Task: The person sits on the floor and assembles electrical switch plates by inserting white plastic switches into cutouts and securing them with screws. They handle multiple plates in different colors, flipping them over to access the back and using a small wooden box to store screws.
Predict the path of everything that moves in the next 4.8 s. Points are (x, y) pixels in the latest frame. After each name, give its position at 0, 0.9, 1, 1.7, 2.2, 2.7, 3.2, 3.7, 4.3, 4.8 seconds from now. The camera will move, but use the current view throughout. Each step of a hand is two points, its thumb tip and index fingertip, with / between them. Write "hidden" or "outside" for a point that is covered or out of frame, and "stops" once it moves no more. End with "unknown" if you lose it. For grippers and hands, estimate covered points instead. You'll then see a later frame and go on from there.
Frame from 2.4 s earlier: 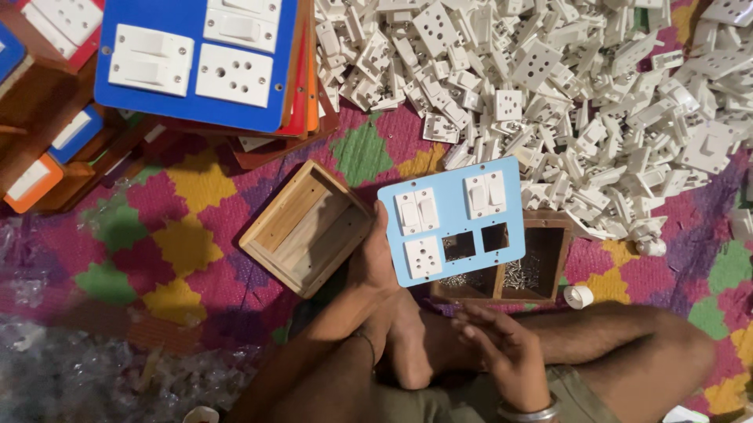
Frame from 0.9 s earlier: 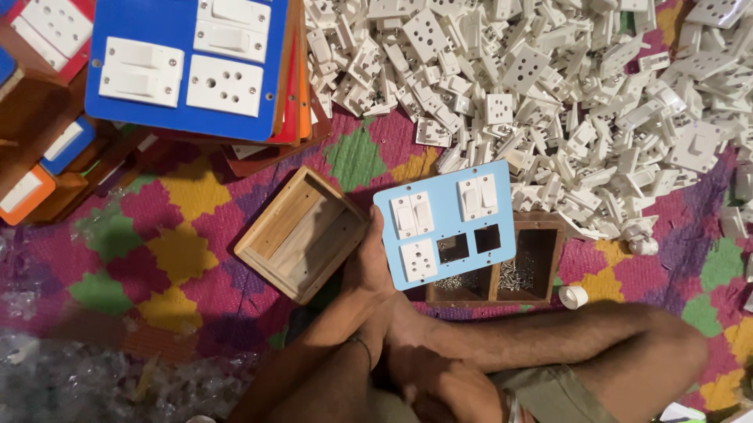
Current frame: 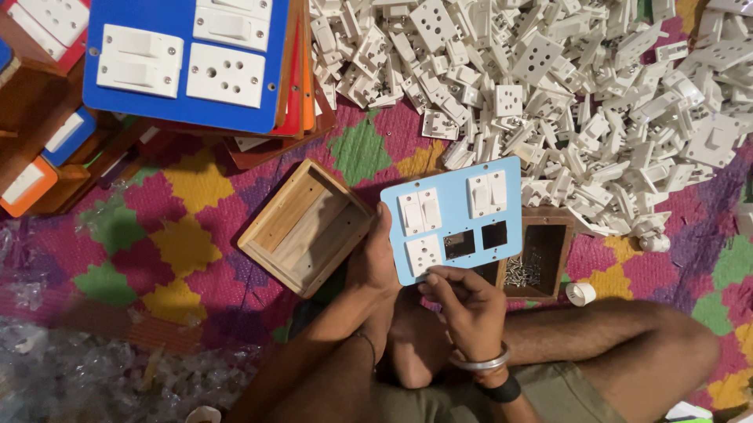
light blue switch plate with cream back: (453, 220) (446, 216) (449, 215) (458, 227) (447, 199) (457, 199) (496, 182) (502, 203) (419, 144) (454, 159)
left hand: (378, 208)/(414, 193) (369, 210)/(407, 187) (373, 208)/(416, 195) (391, 223)/(403, 222) (410, 176)/(416, 177) (384, 143)/(419, 127) (417, 148)/(450, 125) (435, 243)/(469, 234) (353, 185)/(355, 157) (392, 192)/(401, 171)
right hand: (434, 279)/(432, 268) (515, 270)/(517, 264) (512, 276)/(514, 264) (437, 258)/(436, 253) unknown

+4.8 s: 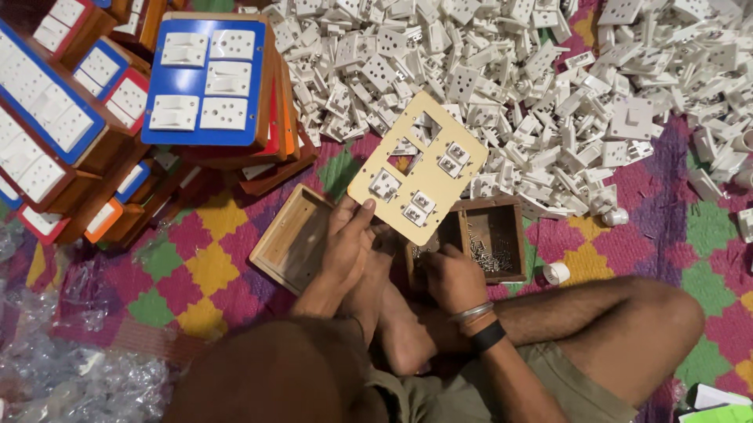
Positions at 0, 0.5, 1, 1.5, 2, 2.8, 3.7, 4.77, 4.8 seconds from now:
light blue switch plate with cream back: (418, 167) (423, 174) (434, 177) (431, 176) (430, 180) (429, 185) (424, 184) (409, 174) (409, 174)
left hand: (371, 200)/(376, 183) (380, 204)/(387, 190) (393, 210)/(398, 194) (392, 212)/(398, 195) (388, 215)/(394, 200) (384, 218)/(390, 204) (378, 217)/(382, 202) (369, 211)/(372, 196) (369, 211)/(371, 195)
right hand: (429, 265)/(425, 259) (445, 226)/(445, 219) (426, 211)/(425, 209) (419, 210)/(422, 206) (410, 215)/(420, 208) (405, 221)/(417, 223) (401, 228)/(420, 216) (433, 257)/(430, 254) (433, 257)/(430, 255)

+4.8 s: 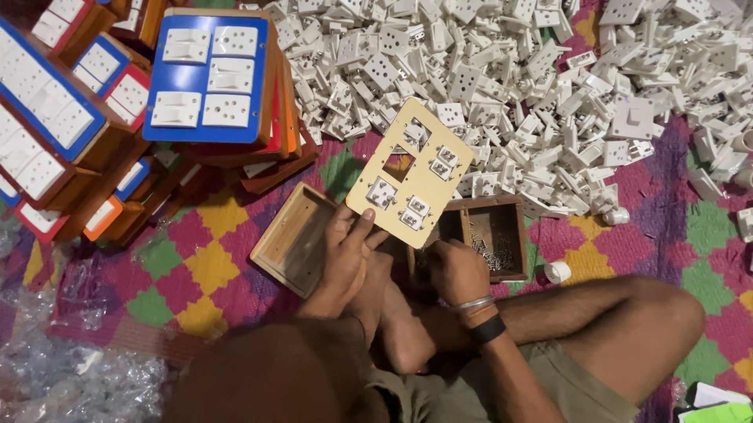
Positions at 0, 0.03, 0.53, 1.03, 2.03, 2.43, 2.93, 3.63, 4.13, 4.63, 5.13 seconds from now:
light blue switch plate with cream back: (411, 173) (410, 173) (437, 190) (463, 201) stops
left hand: (370, 209)/(373, 194) (370, 209)/(373, 194) (394, 220)/(400, 203) (417, 237)/(421, 208) (418, 243)/(423, 216) (420, 245)/(423, 222) (418, 242)/(421, 218) (419, 238)/(425, 206) (425, 238)/(429, 207) stops
right hand: (434, 256)/(430, 253) (434, 256)/(431, 254) (454, 229)/(452, 221) (440, 217)/(439, 211) (443, 209)/(452, 214) (436, 219)/(447, 218) (435, 220)/(443, 218) (435, 222)/(443, 219) (456, 215)/(457, 219) (437, 226)/(443, 219) (455, 216)/(457, 217)

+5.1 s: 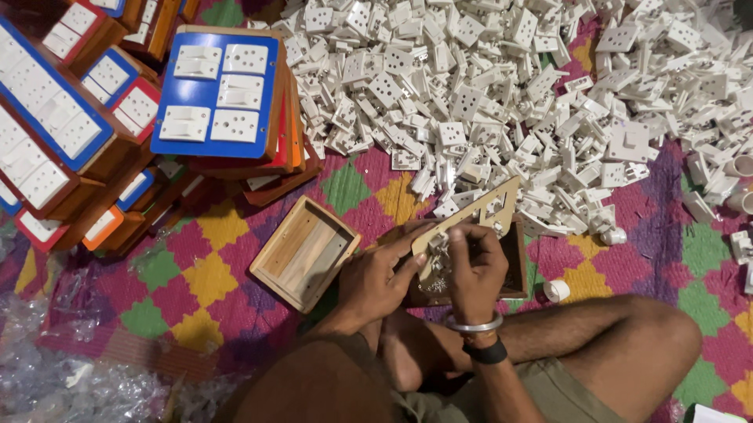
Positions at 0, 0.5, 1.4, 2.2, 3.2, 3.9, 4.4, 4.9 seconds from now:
light blue switch plate with cream back: (468, 219) (477, 218) (477, 196) (400, 234) (422, 236) stops
left hand: (425, 258)/(432, 224) (428, 262)/(438, 225) (404, 233)/(398, 196) (341, 210)/(379, 202) (366, 217)/(405, 210) (363, 226)/(401, 219) stops
right hand: (456, 233)/(457, 234) (458, 235)/(471, 232) (496, 241)/(486, 231) (531, 173)/(536, 174) (447, 263)/(443, 263) (424, 266)/(431, 264) (510, 179)/(526, 169) (444, 263)/(437, 233)

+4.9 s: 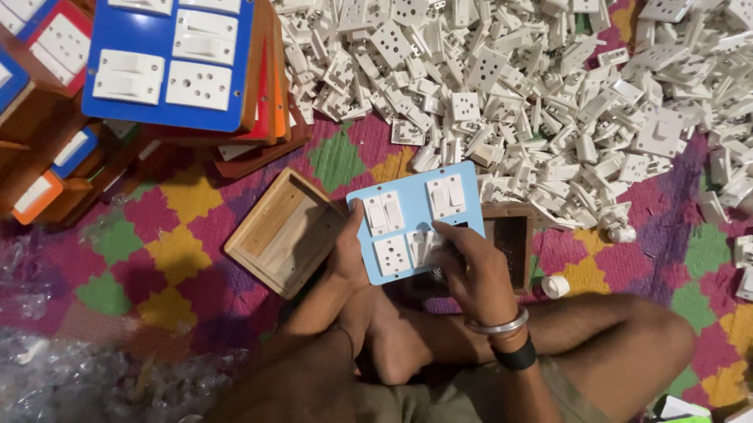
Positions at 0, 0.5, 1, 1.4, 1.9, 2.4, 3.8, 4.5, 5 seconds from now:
left hand: (356, 202)/(395, 194) (350, 200)/(394, 192) (344, 199)/(388, 191) (341, 197)/(384, 188) (348, 201)/(390, 193) (351, 202)/(393, 194) (342, 199)/(385, 188) (345, 201)/(388, 192) (348, 203)/(393, 194)
right hand: (441, 253)/(437, 221) (441, 249)/(440, 235) (469, 253)/(472, 244) (484, 265)/(482, 253) (495, 261)/(497, 254) (451, 268)/(445, 256) (491, 264)/(491, 251) (444, 272)/(438, 260) (430, 265)/(426, 259)

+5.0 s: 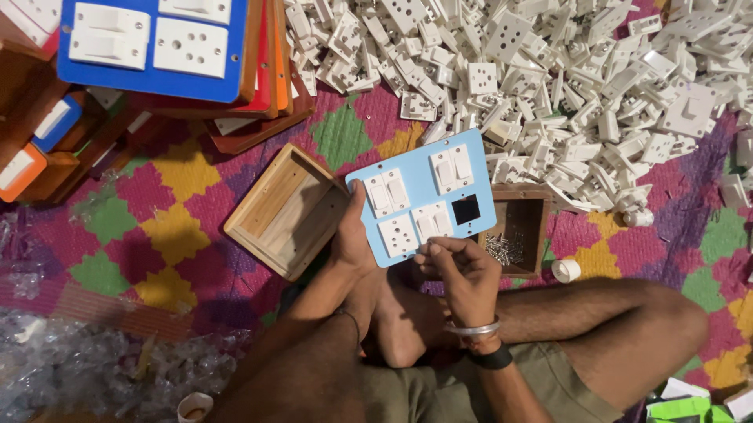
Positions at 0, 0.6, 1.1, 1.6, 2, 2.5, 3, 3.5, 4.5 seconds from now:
light blue switch plate with cream back: (421, 196) (416, 197) (412, 191) (419, 196) (425, 203) (428, 204) (426, 206) (425, 208) (435, 216)
white rocker switch: (424, 223) (420, 223) (414, 219) (423, 224) (427, 229) (428, 231) (426, 233) (425, 237) (430, 244)
white rocker switch: (441, 219) (438, 218) (432, 213) (439, 218) (443, 223) (442, 225) (441, 227) (440, 232) (446, 239)
left hand: (353, 182)/(399, 173) (345, 183)/(392, 170) (341, 178)/(384, 163) (352, 183)/(397, 172) (362, 187)/(405, 179) (362, 189)/(403, 180) (360, 195)/(401, 183) (359, 196)/(403, 187) (365, 196)/(406, 192)
right hand: (437, 248)/(433, 241) (430, 242)/(452, 251) (489, 244)/(489, 234) (512, 237)/(511, 226) (456, 227)/(455, 220) (448, 220)/(453, 218) (446, 220)/(454, 225) (447, 225)/(455, 230) (447, 233)/(491, 200)

